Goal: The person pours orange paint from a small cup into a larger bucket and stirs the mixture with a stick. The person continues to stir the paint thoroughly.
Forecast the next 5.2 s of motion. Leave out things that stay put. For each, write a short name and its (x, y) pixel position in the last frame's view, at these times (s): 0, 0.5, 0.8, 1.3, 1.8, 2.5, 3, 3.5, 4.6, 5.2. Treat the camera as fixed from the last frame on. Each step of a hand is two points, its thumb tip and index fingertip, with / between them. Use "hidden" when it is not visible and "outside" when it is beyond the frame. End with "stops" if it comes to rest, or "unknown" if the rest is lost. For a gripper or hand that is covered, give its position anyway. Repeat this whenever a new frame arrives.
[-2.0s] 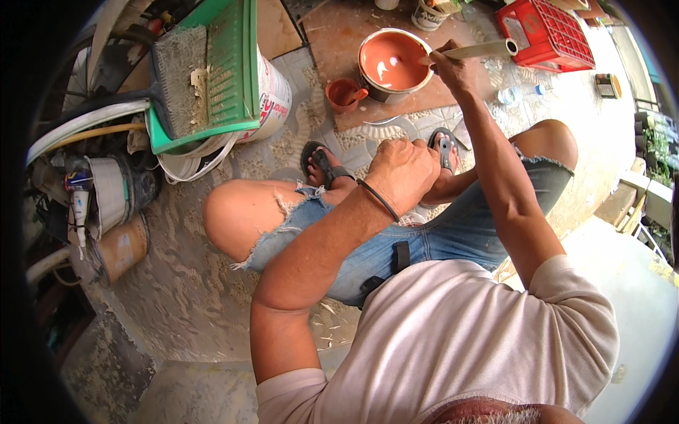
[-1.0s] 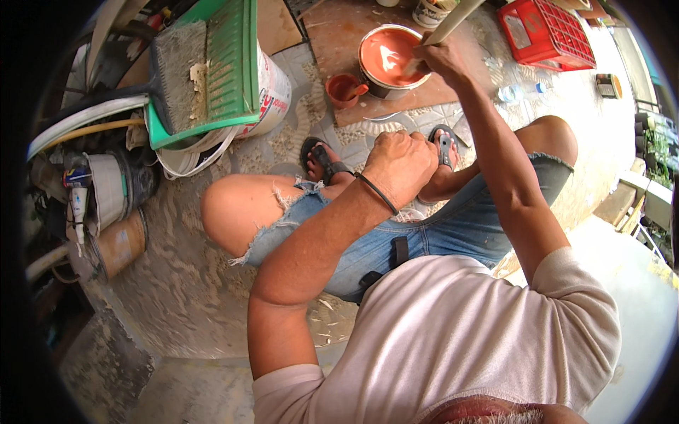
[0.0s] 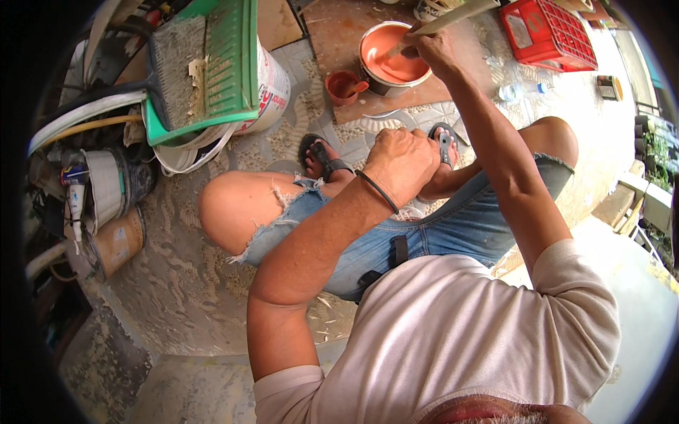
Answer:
off-white plastic stirring pipe: (439, 23) (449, 26) (430, 24) (417, 21) (415, 17) (410, 20) (421, 20) (428, 22) (439, 24) (421, 24)

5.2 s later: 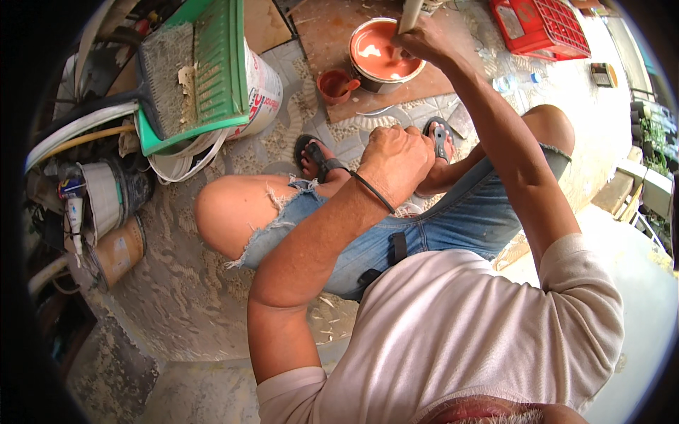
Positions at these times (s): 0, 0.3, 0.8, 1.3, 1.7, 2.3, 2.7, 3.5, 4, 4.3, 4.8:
off-white plastic stirring pipe: (408, 19) (419, 16) (412, 18) (418, 17) (408, 20) (428, 20) (435, 23) (440, 39) stops

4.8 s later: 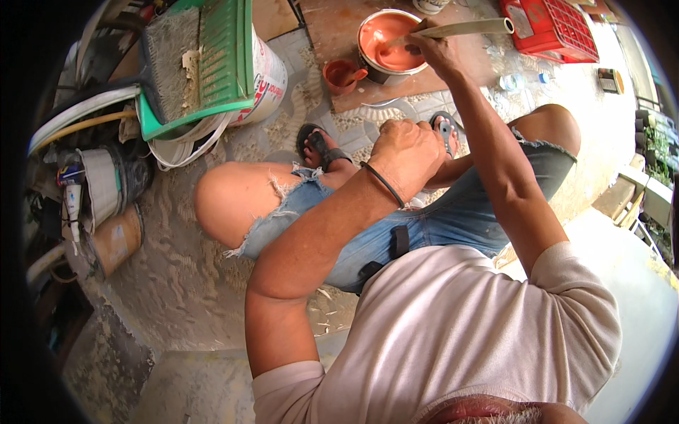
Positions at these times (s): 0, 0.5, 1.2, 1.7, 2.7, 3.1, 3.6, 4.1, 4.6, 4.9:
off-white plastic stirring pipe: (448, 31) (432, 27) (417, 25) (438, 13) (423, 16) (413, 16) (420, 12) (420, 17) (436, 11) (394, 21)
left hand: (421, 151)/(420, 142) (419, 154)/(417, 145) (420, 150)/(418, 141) (429, 148)/(430, 138) (421, 152)/(420, 142) (435, 148)/(422, 143) (419, 150)/(418, 142) stops
right hand: (406, 33)/(410, 32) (401, 32)/(405, 29) (404, 17)/(414, 16) (420, 24)/(424, 23) (400, 22)/(401, 23) (396, 26)/(396, 24) (406, 25)/(407, 22) (410, 29)/(411, 27) (419, 25)/(421, 23) (397, 12)/(398, 11)

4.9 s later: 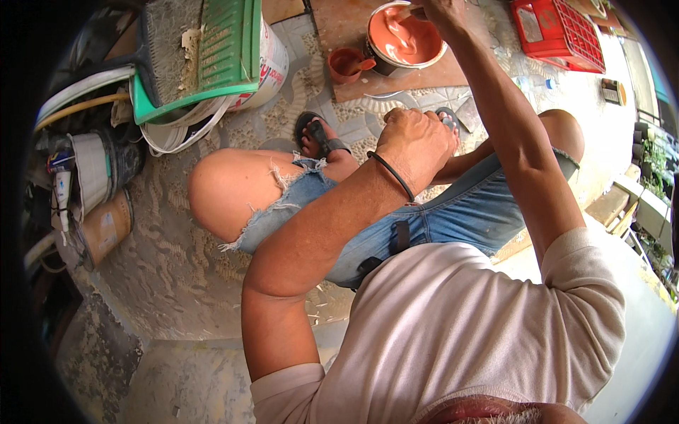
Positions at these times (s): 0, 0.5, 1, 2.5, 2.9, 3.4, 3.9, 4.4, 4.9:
off-white plastic stirring pipe: (408, 12) (457, 22) (464, 22) (454, 14) (461, 11) (435, 13) (443, 19) (461, 17) (455, 12)
left hand: (427, 144)/(426, 136) (427, 146)/(426, 138) (426, 145)/(426, 135) (435, 144)/(427, 139) (437, 140)/(426, 136) (441, 141)/(426, 136) (439, 138)/(425, 134) (432, 141)/(426, 132) (429, 141)/(428, 133)
right hand: (412, 3)/(414, 2) (435, 33)/(438, 32) (436, 32)/(439, 33) (427, 20)/(432, 19) (434, 14)/(435, 16) (414, 18)/(414, 17) (418, 28)/(421, 26) (438, 28)/(440, 26) (443, 18)/(447, 17)

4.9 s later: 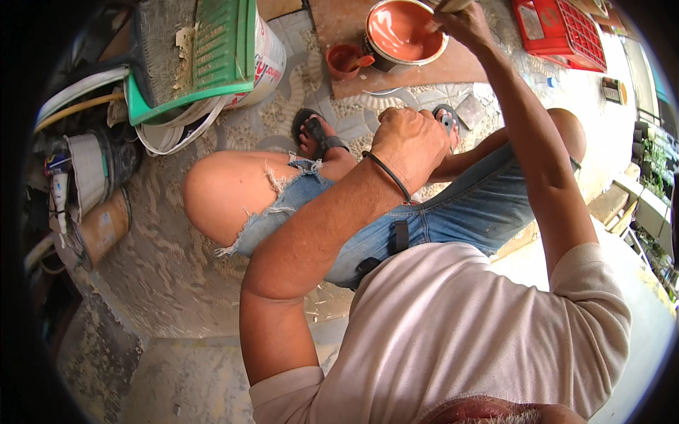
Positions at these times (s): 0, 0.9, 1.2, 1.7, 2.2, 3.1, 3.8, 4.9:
off-white plastic stirring pipe: (448, 8) (445, 5) (449, 16) (456, 16) (455, 10) (451, 8) (409, 25) outside
right hand: (436, 15)/(440, 13) (430, 13)/(430, 12) (415, 30)/(413, 32) (424, 30)/(427, 29) (429, 22)/(431, 21) (427, 19)/(429, 16) (392, 47)/(391, 40) (450, 11)/(449, 6)

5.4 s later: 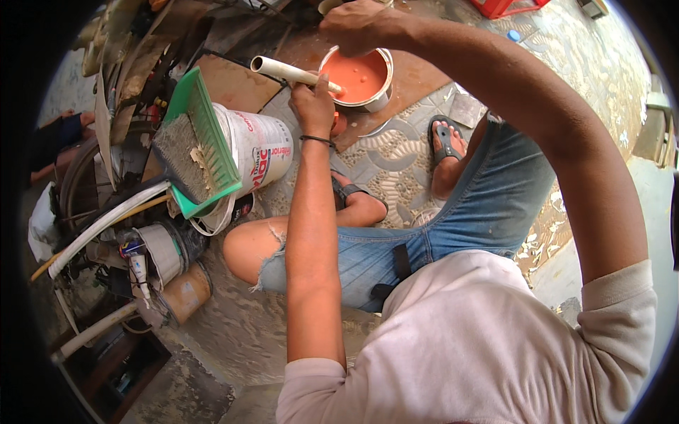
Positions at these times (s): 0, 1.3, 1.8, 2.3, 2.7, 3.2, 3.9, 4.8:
off-white plastic stirring pipe: (298, 75) (317, 65) (314, 47) (304, 53) (316, 44) (309, 44) (306, 54) (305, 56)
left hand: (325, 77)/(319, 77) (340, 71)/(336, 68) (342, 54)/(336, 55) (330, 53)/(329, 54) (344, 43)/(340, 45) (339, 44)/(336, 45) (336, 59)/(332, 59) (333, 57)/(329, 58)
right hand: (345, 47)/(347, 42) (374, 48)/(380, 42) (451, 34)/(473, 38) (441, 23)/(465, 29) (435, 20)/(460, 27) (442, 16)/(456, 25) (441, 15)/(454, 22) (434, 20)/(458, 27)

